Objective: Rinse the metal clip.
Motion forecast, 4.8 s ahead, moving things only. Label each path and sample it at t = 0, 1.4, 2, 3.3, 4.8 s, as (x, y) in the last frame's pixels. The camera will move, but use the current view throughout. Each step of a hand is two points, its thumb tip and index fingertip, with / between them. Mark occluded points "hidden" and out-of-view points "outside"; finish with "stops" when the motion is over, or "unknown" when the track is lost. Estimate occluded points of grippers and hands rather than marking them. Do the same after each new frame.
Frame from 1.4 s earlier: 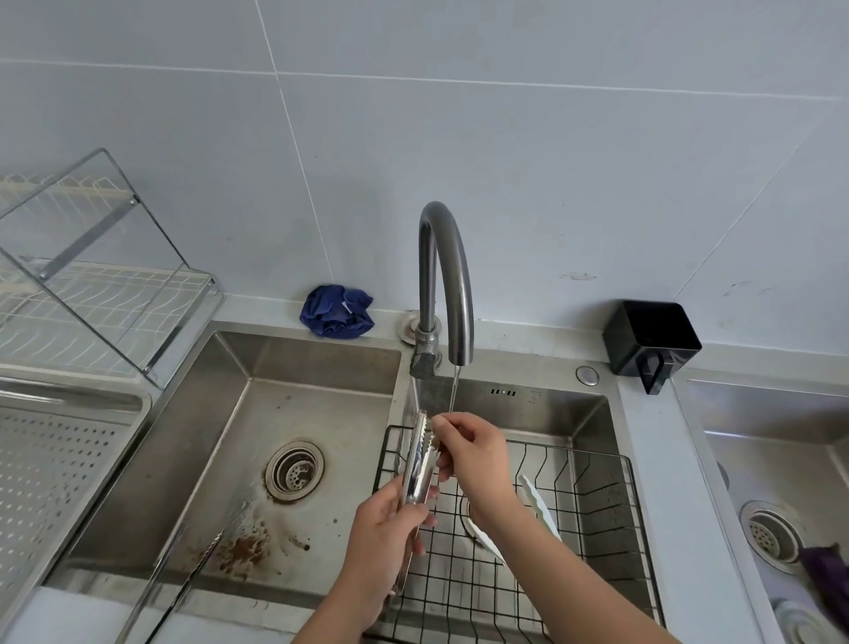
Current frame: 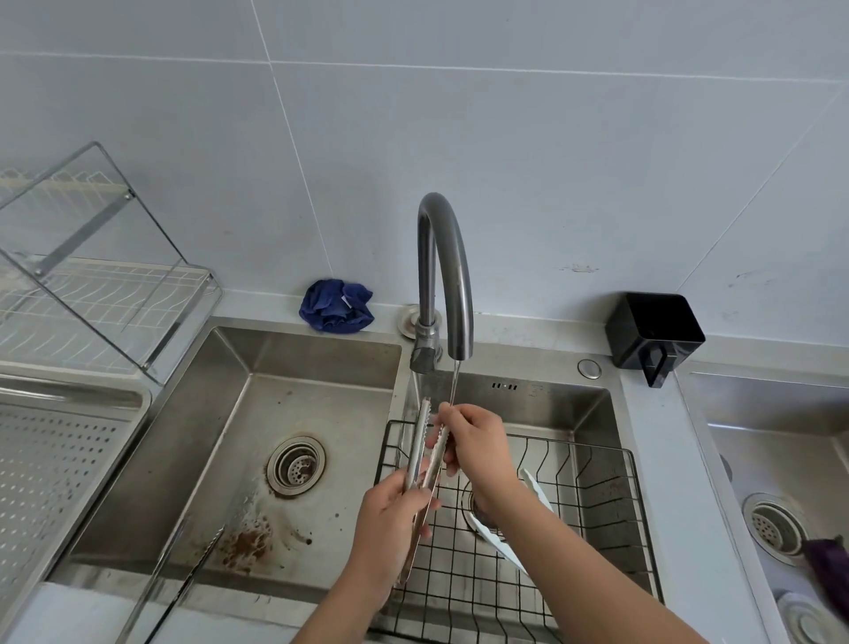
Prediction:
metal tongs with serrated tips: (421, 489) (429, 453) (428, 454) (428, 418) (405, 387)
left hand: (428, 491)/(442, 468) (420, 420)/(442, 411) (417, 423)/(443, 434) (425, 393)/(440, 384) (410, 384)/(413, 365)
right hand: (443, 414)/(433, 427) (448, 376)/(430, 417) (438, 390)/(428, 382) (433, 374)/(431, 390) (440, 427)/(429, 422)

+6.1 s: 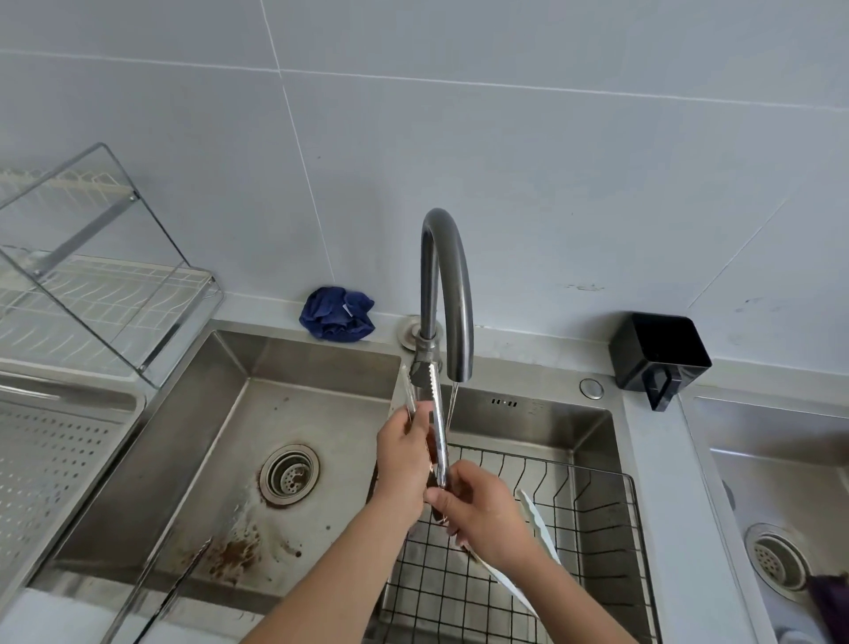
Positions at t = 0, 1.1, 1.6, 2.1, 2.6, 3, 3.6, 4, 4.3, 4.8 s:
metal tongs with serrated tips: (436, 445) (438, 519) (432, 520) (441, 489) (409, 489) (415, 472) (415, 480) (410, 479) (412, 482) (407, 476)
left hand: (424, 405)/(437, 416) (456, 429)/(467, 444) (444, 422)/(454, 446) (444, 442)/(453, 453) (396, 443)/(398, 442) (425, 475)/(424, 469) (422, 486)/(425, 482) (422, 478)/(425, 478) (424, 483)/(429, 480) (415, 477)/(424, 476)
right hand: (424, 490)/(445, 501) (438, 524)/(449, 535) (431, 525)/(439, 538) (437, 485)/(428, 494) (424, 437)/(427, 415) (432, 407)/(428, 421) (445, 416)/(429, 424) (440, 417)/(424, 425) (445, 416)/(434, 439) (434, 424)/(420, 428)

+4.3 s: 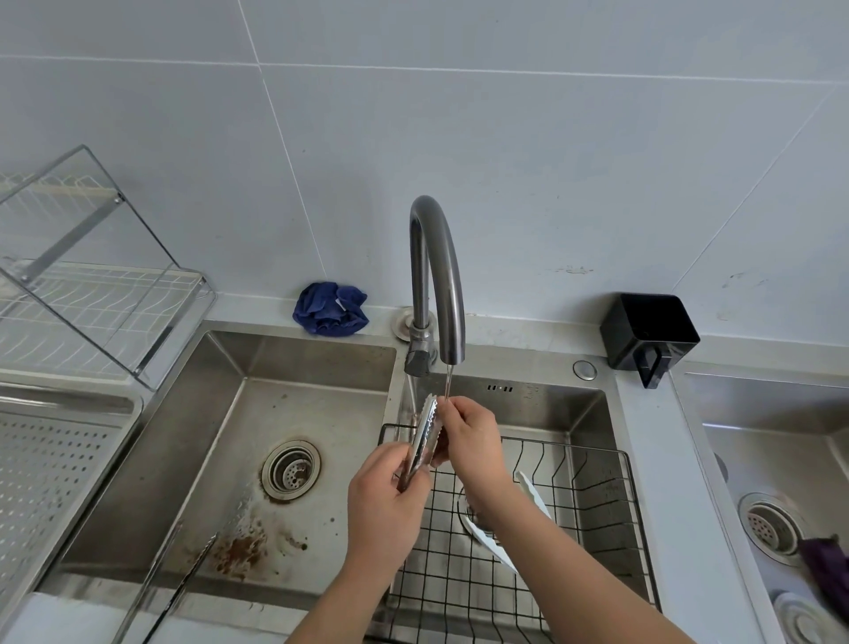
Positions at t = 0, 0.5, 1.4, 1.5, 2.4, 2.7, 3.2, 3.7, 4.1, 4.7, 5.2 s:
metal tongs with serrated tips: (411, 467) (406, 462) (412, 462) (413, 462) (404, 463) (410, 467) (404, 469) (404, 470) (398, 464) (415, 487) (433, 464)
left hand: (423, 468)/(428, 465) (415, 463)/(422, 461) (425, 458)/(433, 454) (426, 458)/(432, 455) (413, 463)/(414, 477) (419, 468)/(422, 475) (413, 467)/(413, 482) (417, 463)/(416, 477) (404, 462)/(409, 468) (416, 440)/(435, 456) (437, 423)/(454, 452)
right hand: (441, 402)/(431, 425) (431, 411)/(417, 415) (443, 390)/(439, 416) (446, 389)/(444, 420) (429, 421)/(414, 421) (440, 431)/(423, 432) (436, 430)/(415, 429) (442, 432)/(424, 438) (442, 413)/(419, 419) (434, 402)/(426, 410) (444, 380)/(428, 411)

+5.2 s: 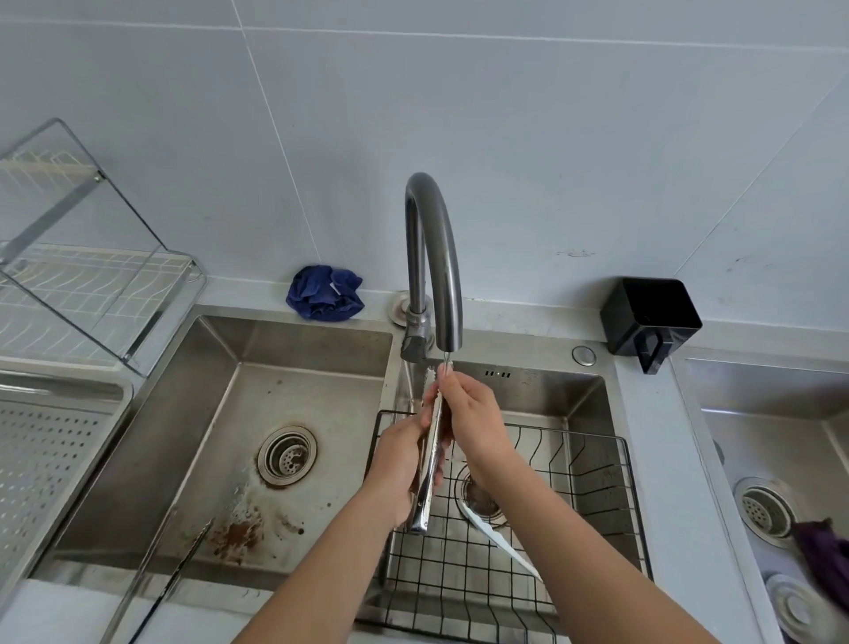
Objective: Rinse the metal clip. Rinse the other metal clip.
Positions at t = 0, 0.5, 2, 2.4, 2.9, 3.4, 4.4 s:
metal tongs with serrated tips: (430, 451) (443, 435) (397, 382) (440, 403) (421, 453) (466, 608) (478, 614)
left hand: (433, 410)/(450, 440) (413, 385)/(454, 384) (403, 359)/(414, 357) (382, 406)/(383, 399) (404, 548)/(393, 491) (400, 535)/(402, 487) (161, 616)/(135, 596)
right hand: (441, 367)/(425, 398) (437, 364)/(425, 397) (411, 385)/(413, 404) (438, 414)/(441, 408) (450, 422)/(449, 414) (477, 544)/(496, 495) (426, 546)/(431, 522)

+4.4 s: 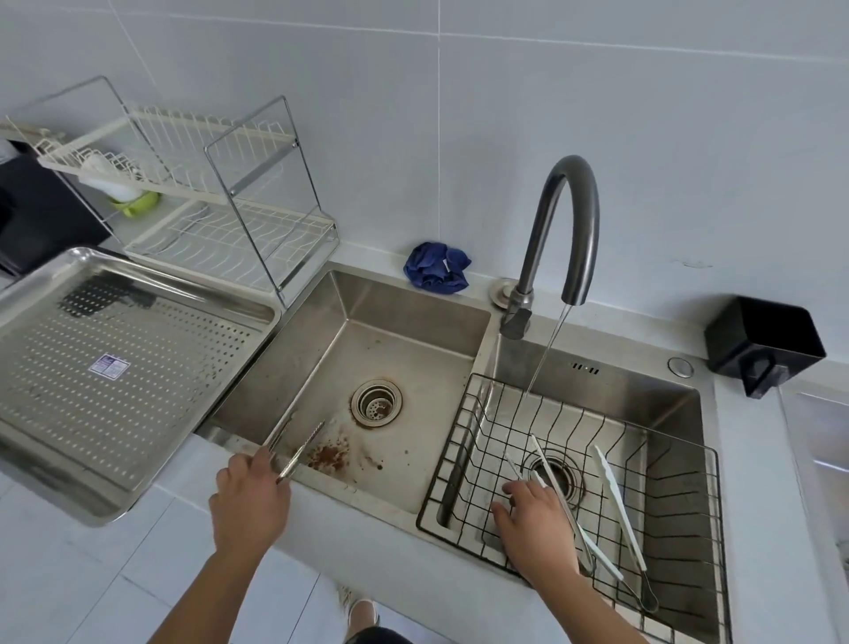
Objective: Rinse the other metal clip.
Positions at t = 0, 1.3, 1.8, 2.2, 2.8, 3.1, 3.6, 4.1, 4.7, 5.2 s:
metal tongs with serrated tips: (272, 465) (466, 442) (474, 440) (491, 422) (485, 424) (485, 422) (493, 421) (508, 395) (506, 397) (511, 405)
left hand: (280, 486)/(263, 466) (477, 446)/(486, 449) (486, 447)/(494, 446) (500, 428)/(516, 427) (495, 433)/(493, 442) (491, 431)/(493, 438) (501, 408)/(510, 416) (518, 385)/(518, 387) (508, 376)/(519, 382) (512, 380)/(522, 399)
right hand: (497, 497)/(502, 481) (512, 385)/(493, 405) (519, 394)/(504, 401) (531, 368)/(520, 379) (525, 383)/(513, 373) (524, 379)/(513, 368) (546, 349)/(528, 367) (546, 353)/(533, 356) (529, 350)/(522, 375) (534, 350)/(531, 347)

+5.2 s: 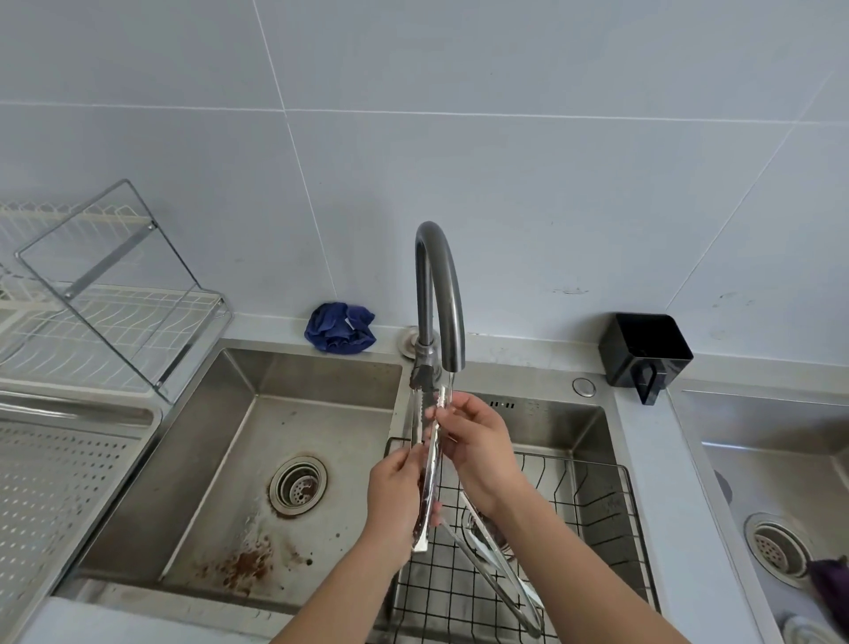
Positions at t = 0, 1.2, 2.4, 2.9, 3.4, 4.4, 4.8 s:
metal tongs with serrated tips: (427, 471) (423, 474) (433, 438) (426, 443) (432, 455) (413, 443) (414, 446)
left hand: (423, 445)/(437, 464) (421, 445)/(432, 472) (433, 401)/(461, 418) (430, 417)/(443, 418) (446, 444)/(462, 447) (414, 470)/(409, 472) (410, 476)/(403, 475)
right hand: (436, 412)/(433, 410) (435, 395)/(420, 435) (430, 458)/(428, 457) (439, 456)/(435, 488) (442, 431)/(434, 432) (444, 410)/(432, 407) (442, 407)/(427, 417)

